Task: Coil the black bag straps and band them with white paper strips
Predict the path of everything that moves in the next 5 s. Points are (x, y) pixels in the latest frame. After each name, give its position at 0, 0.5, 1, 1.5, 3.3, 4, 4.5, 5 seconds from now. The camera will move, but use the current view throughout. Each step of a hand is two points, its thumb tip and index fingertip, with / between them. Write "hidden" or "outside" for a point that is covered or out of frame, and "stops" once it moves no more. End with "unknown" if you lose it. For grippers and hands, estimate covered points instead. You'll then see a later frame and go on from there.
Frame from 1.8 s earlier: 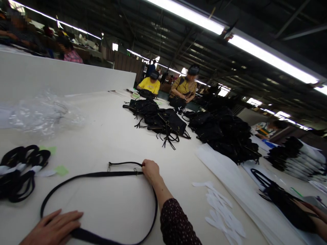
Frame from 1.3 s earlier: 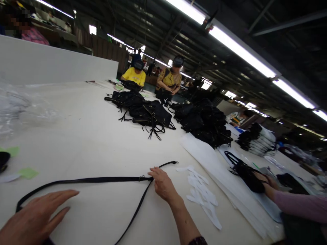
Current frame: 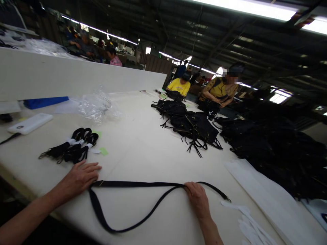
black bag strap with metal clips: (143, 184) (150, 184) (145, 189) (149, 184) (142, 183) (147, 185) stops
left hand: (95, 179)/(97, 179) (101, 195)/(111, 191) (83, 197)/(87, 199) (105, 188)/(111, 176) unknown

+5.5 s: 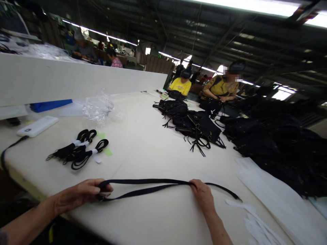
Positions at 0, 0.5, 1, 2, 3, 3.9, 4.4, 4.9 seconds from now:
black bag strap with metal clips: (156, 182) (156, 182) (152, 175) (147, 180) (153, 178) (154, 176) (135, 190) (152, 185)
left hand: (100, 188)/(109, 185) (108, 181)/(107, 183) (104, 172)/(102, 174) (94, 166)/(88, 170) (104, 170)/(97, 175) (105, 188)/(113, 170) unknown
right hand: (193, 185)/(190, 182) (193, 185)/(190, 184) (191, 184)/(188, 183) (188, 190)/(186, 190) (190, 191)/(187, 190) (192, 192)/(188, 191) (191, 195)/(188, 194) (193, 198)/(187, 196)

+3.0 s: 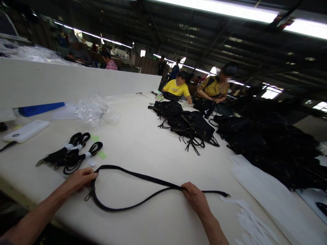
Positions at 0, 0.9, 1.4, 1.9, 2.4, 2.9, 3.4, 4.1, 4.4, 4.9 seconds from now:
black bag strap with metal clips: (148, 178) (150, 176) (130, 192) (147, 186) (148, 193) (144, 199) (122, 189) (123, 187) (119, 184) (122, 183)
left hand: (98, 173)/(90, 178) (99, 191)/(107, 173) unknown
right hand: (185, 190)/(182, 189) (187, 190)/(183, 190) (186, 193)/(183, 192) (188, 196)/(182, 194) (211, 202)/(207, 206) (176, 179)/(173, 176) (146, 186)/(141, 179) (162, 197)/(156, 186) (154, 191)/(147, 187) (158, 196)/(153, 192)

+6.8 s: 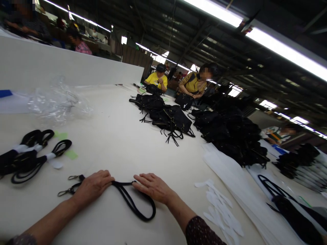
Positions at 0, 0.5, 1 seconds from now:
right hand: (144, 189)/(133, 186) (131, 194)/(126, 201) unknown

